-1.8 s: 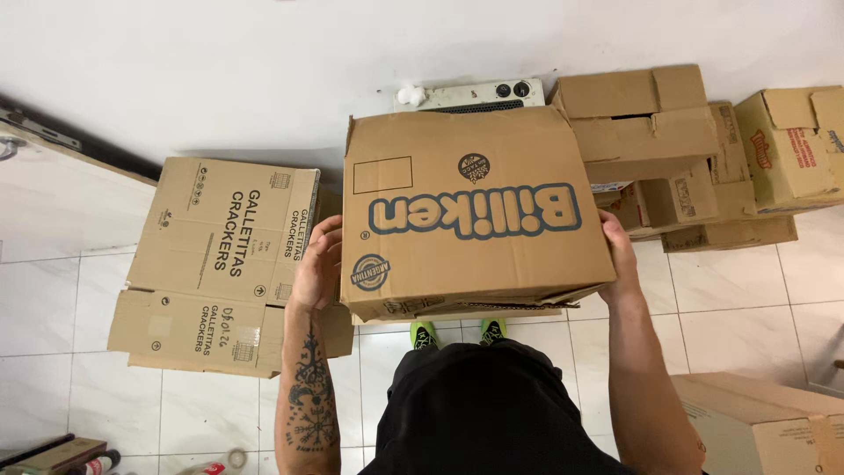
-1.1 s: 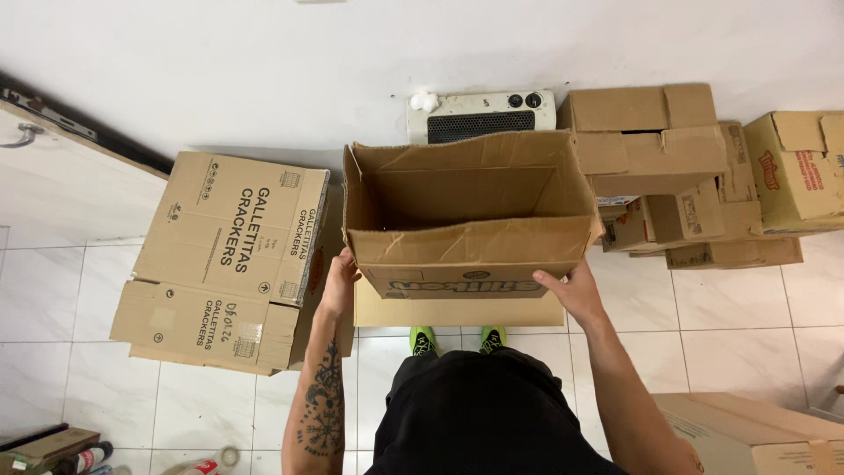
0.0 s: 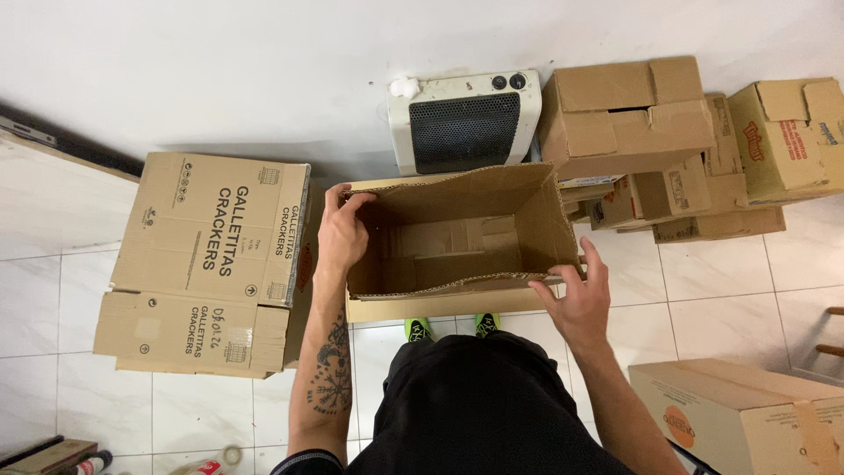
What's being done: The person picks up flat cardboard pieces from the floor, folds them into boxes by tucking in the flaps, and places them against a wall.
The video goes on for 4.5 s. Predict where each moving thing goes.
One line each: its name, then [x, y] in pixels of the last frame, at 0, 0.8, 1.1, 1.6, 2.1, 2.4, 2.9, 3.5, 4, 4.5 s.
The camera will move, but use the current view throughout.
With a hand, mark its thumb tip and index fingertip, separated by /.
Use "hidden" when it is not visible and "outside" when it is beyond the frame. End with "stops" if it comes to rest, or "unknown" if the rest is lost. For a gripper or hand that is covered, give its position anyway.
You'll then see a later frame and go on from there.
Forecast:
brown Billiken cardboard box: [459, 235] [449, 245] [451, 241] [460, 249] [467, 255] [469, 256] [465, 257] [459, 257] [454, 256] [452, 257]
left hand: [353, 224]/[372, 199] [357, 227]/[374, 202] [393, 211]/[386, 202] [388, 214]/[385, 209] [378, 230]/[396, 227] [375, 231]/[393, 232] [395, 245]/[394, 225] [409, 253]/[419, 243] [410, 252]/[419, 247] [405, 247]/[416, 240]
right hand: [534, 279]/[555, 273] [509, 244]/[532, 218] [493, 237]/[536, 204] [529, 230]/[543, 219] [551, 223]/[557, 211] [574, 219]/[573, 208] [546, 221]/[556, 204] [548, 220]/[553, 213] [511, 229]/[531, 234] [515, 256]/[541, 244]

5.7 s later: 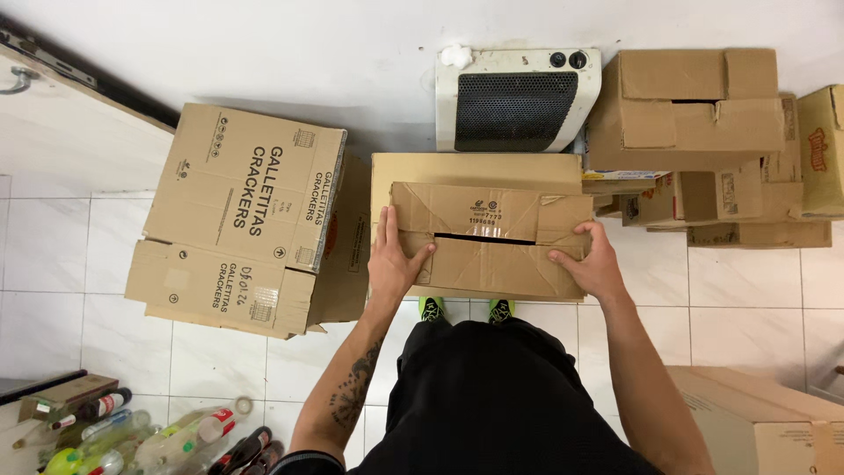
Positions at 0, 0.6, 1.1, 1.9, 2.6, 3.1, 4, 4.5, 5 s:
brown Billiken cardboard box: [488, 243] [494, 244] [543, 267] [766, 351] outside outside outside stops
left hand: [434, 247]/[393, 205] [424, 241]/[385, 211] [482, 243]/[455, 218] [789, 295]/[743, 257] outside outside outside outside/[819, 156] [680, 291]/[659, 281]
right hand: [549, 252]/[576, 230] [546, 246]/[590, 229] [613, 305]/[633, 297] outside outside outside outside outside [800, 276]/[787, 280]

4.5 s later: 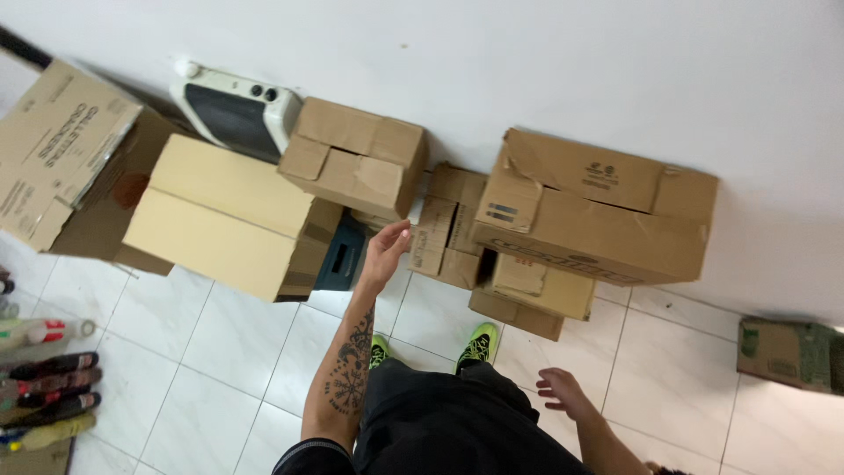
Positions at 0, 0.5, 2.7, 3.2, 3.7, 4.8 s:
Galletitas Crackers cardboard box: [55, 152] [55, 152] [62, 167] [92, 174] [53, 167] [208, 185]
left hand: [407, 232]/[411, 223] [260, 297]/[266, 289] outside [38, 226]/[37, 246] outside [40, 149]/[26, 118]
right hand: [540, 371]/[537, 374] [435, 338]/[433, 340] unknown

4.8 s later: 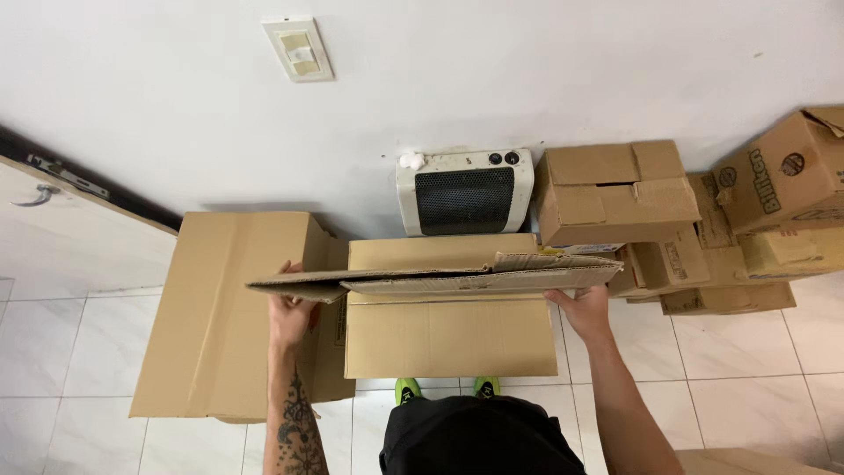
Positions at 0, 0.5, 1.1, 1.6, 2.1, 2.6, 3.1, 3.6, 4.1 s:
Galletitas Crackers cardboard box: [435, 278] [422, 275] [421, 279] [425, 291] [426, 290] [428, 298] [437, 291] [444, 289] [444, 294]
left hand: [318, 292]/[287, 265] [264, 250]/[289, 221] [318, 256]/[339, 243] [303, 265]/[335, 238] [311, 265]/[345, 236] [308, 272]/[339, 248] [342, 264]/[355, 246] [376, 278]/[368, 268] [384, 295]/[382, 261]
right hand: [545, 294]/[560, 265] [506, 325]/[515, 301] [501, 328]/[539, 279] [538, 346]/[554, 348] [525, 356]/[548, 359] [518, 330]/[536, 324] [497, 293]/[534, 283] [543, 272]/[552, 293] [535, 282]/[541, 297]

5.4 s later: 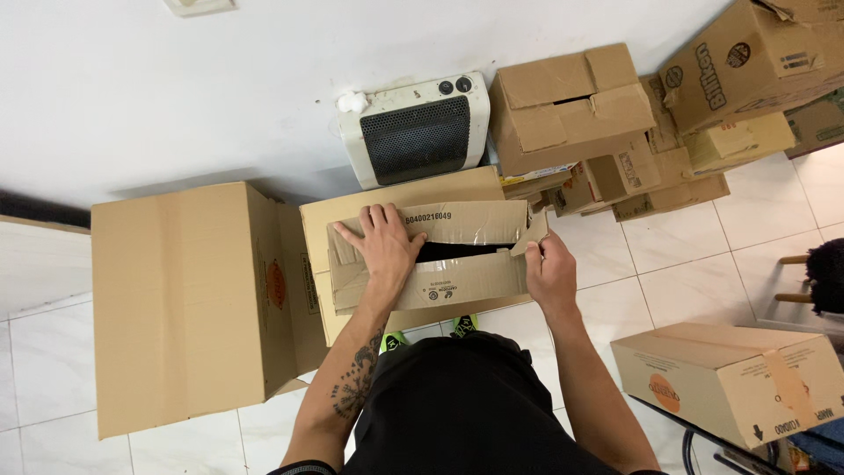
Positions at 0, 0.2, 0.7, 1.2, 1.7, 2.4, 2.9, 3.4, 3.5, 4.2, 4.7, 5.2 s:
Galletitas Crackers cardboard box: [435, 256] [434, 253] [434, 261] [434, 274] [422, 235] [411, 246] [409, 248] [415, 244] [415, 243] [408, 237] [413, 240] [417, 243]
left hand: [422, 238]/[390, 212] [424, 240]/[392, 211] [319, 229]/[304, 228] [278, 270]/[311, 264] [273, 273]/[308, 257] [283, 285]/[304, 265] [300, 280]/[274, 236] [319, 258]/[334, 234] [316, 252]/[333, 220] [317, 248]/[326, 204] [311, 248]/[321, 214] [326, 244]/[332, 225]
right hand: [531, 243]/[533, 250] [514, 234]/[524, 239] [503, 238]/[545, 222] [579, 227]/[535, 230] [576, 216]/[530, 202] [497, 289]/[510, 249] [496, 277]/[533, 219] [482, 262]/[505, 242] [484, 263]/[510, 247] [489, 244]/[501, 253] [468, 225]/[491, 202] [486, 216]/[502, 197]

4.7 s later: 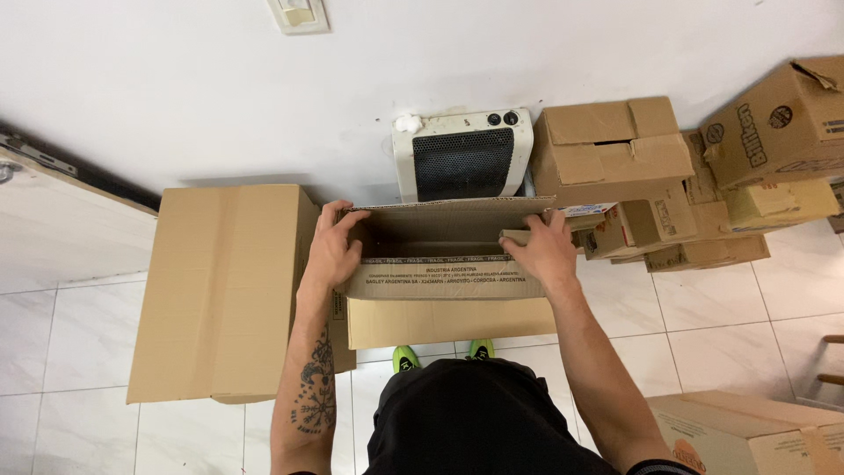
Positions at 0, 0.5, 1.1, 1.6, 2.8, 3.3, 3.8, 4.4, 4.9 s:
Galletitas Crackers cardboard box: [448, 251] [452, 254] [455, 258] [457, 259] [455, 259] [457, 259] [460, 262] [456, 264] [534, 236]
left hand: [354, 246]/[367, 216] [368, 244]/[377, 227] [415, 265]/[407, 232] [397, 238]/[393, 234] [505, 244]/[483, 218] [504, 240]/[492, 211] [394, 238]/[388, 222] [333, 265]/[361, 269] [404, 266]/[413, 243]
right hand: [502, 243]/[526, 225] [520, 237]/[538, 221] [528, 237]/[543, 253] [543, 231]/[548, 251] [550, 239]/[549, 244] [524, 232]/[537, 224] [542, 236]/[556, 210] [579, 276]/[560, 267] [677, 288]/[654, 256]

